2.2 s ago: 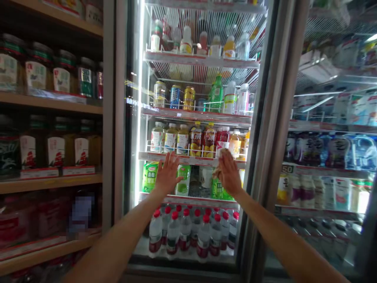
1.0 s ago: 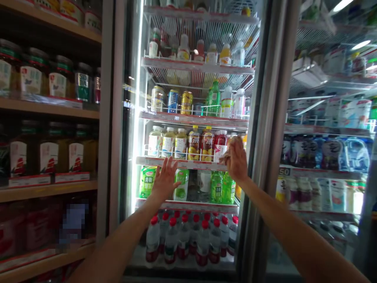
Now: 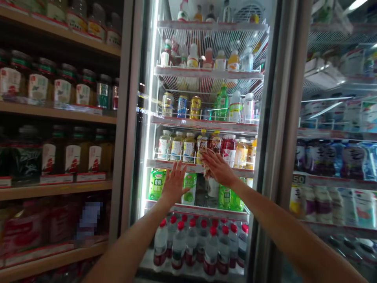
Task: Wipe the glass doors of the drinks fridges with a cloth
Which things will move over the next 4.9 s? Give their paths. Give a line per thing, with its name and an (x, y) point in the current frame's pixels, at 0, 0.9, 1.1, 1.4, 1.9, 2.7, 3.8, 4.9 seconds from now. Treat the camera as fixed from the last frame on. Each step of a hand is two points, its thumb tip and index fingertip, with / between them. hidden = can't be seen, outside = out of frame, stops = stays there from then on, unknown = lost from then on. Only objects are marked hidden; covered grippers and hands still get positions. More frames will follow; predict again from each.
small beige cloth: (206, 162) (204, 147) (203, 135) (192, 143) (209, 140) (253, 152) (228, 192) (201, 191)
left hand: (188, 187)/(186, 166) (167, 162)/(162, 146) (161, 161)/(157, 146) (158, 161)/(153, 146) (172, 161)/(168, 144) (196, 170)/(187, 151) (192, 197)/(193, 175) (182, 198)/(184, 179)
right hand: (212, 164)/(204, 152) (207, 153)/(199, 140) (203, 145)/(197, 131) (193, 149)/(185, 137) (206, 150)/(201, 137) (249, 158)/(253, 145) (231, 196)/(225, 183) (206, 197)/(197, 185)

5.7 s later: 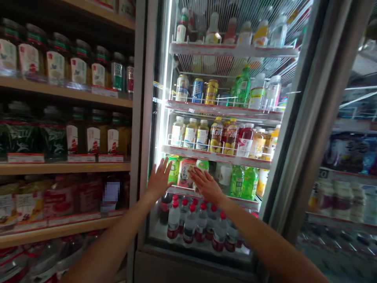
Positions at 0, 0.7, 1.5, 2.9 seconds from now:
small beige cloth: (192, 175) (173, 158) (194, 161) (263, 192)
left hand: (171, 179)/(172, 162) (151, 181)/(151, 164) (160, 176)/(160, 159) (212, 187)/(216, 167)
right hand: (198, 180)/(190, 170) (176, 169)/(168, 158) (195, 174)/(187, 164) (262, 192)/(267, 179)

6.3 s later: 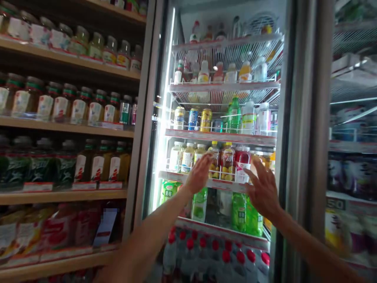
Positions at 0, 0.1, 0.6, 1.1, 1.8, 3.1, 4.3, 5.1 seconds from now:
small beige cloth: (207, 162) (218, 161) (203, 151) (190, 150) (179, 160) (173, 176) (184, 179) (202, 167)
left hand: (203, 170)/(210, 159) (209, 171)/(217, 162) (203, 164)/(208, 152) (194, 160)/(196, 148) (187, 172)/(186, 160) (182, 188)/(181, 176) (190, 191)/(187, 177) (183, 197)/(177, 179)

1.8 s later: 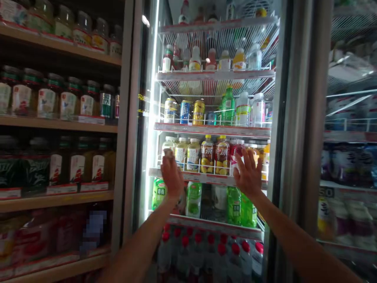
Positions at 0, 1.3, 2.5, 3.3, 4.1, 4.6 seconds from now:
small beige cloth: (168, 156) (163, 174) (175, 176) (195, 163) (217, 191) (255, 155)
left hand: (178, 169)/(177, 156) (173, 186)/(172, 173) (182, 189)/(178, 174) (176, 195)/(168, 177) (221, 182)/(218, 179) (197, 175)/(194, 161)
right hand: (234, 167)/(235, 153) (237, 168)/(237, 153) (228, 187)/(224, 172) (198, 177)/(198, 171) (225, 195)/(229, 174) (246, 163)/(249, 147)

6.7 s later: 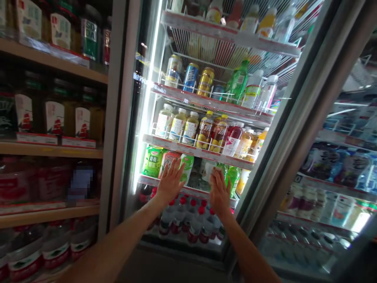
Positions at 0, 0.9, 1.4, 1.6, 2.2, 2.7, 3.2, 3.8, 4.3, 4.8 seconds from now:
small beige cloth: (216, 174) (206, 177) (205, 177) (228, 176) (226, 173) (241, 180) (236, 182) (229, 181) (228, 182) (217, 177)
right hand: (217, 188)/(215, 175) (207, 191)/(207, 178) (205, 191)/(205, 178) (219, 187)/(221, 174) (219, 184)/(221, 170) (230, 189)/(235, 176) (227, 192)/(232, 179) (225, 193)/(228, 180) (224, 194)/(227, 180) (214, 192)/(214, 178)

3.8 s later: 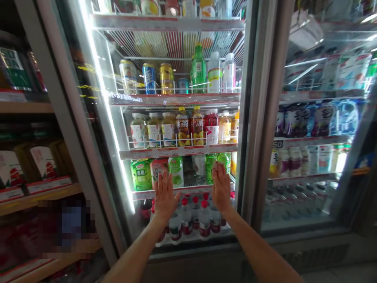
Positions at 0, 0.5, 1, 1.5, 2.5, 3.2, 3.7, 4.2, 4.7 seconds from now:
small beige cloth: (217, 169) (217, 170) (205, 169) (194, 172) (193, 173) (219, 165) (208, 167) (217, 162) (228, 161)
left hand: (177, 189)/(170, 174) (179, 189)/(170, 174) (177, 189)/(170, 174) (178, 191)/(171, 174) (177, 192)/(171, 175) (178, 192)/(172, 175) (177, 192)/(172, 177) (181, 187)/(182, 173) (183, 188)/(182, 172)
right hand: (217, 181)/(215, 168) (217, 182)/(214, 169) (208, 184)/(202, 171) (200, 184)/(193, 173) (200, 186)/(193, 173) (216, 180)/(212, 166) (208, 180)/(201, 167) (214, 176)/(209, 164) (224, 174)/(221, 160)

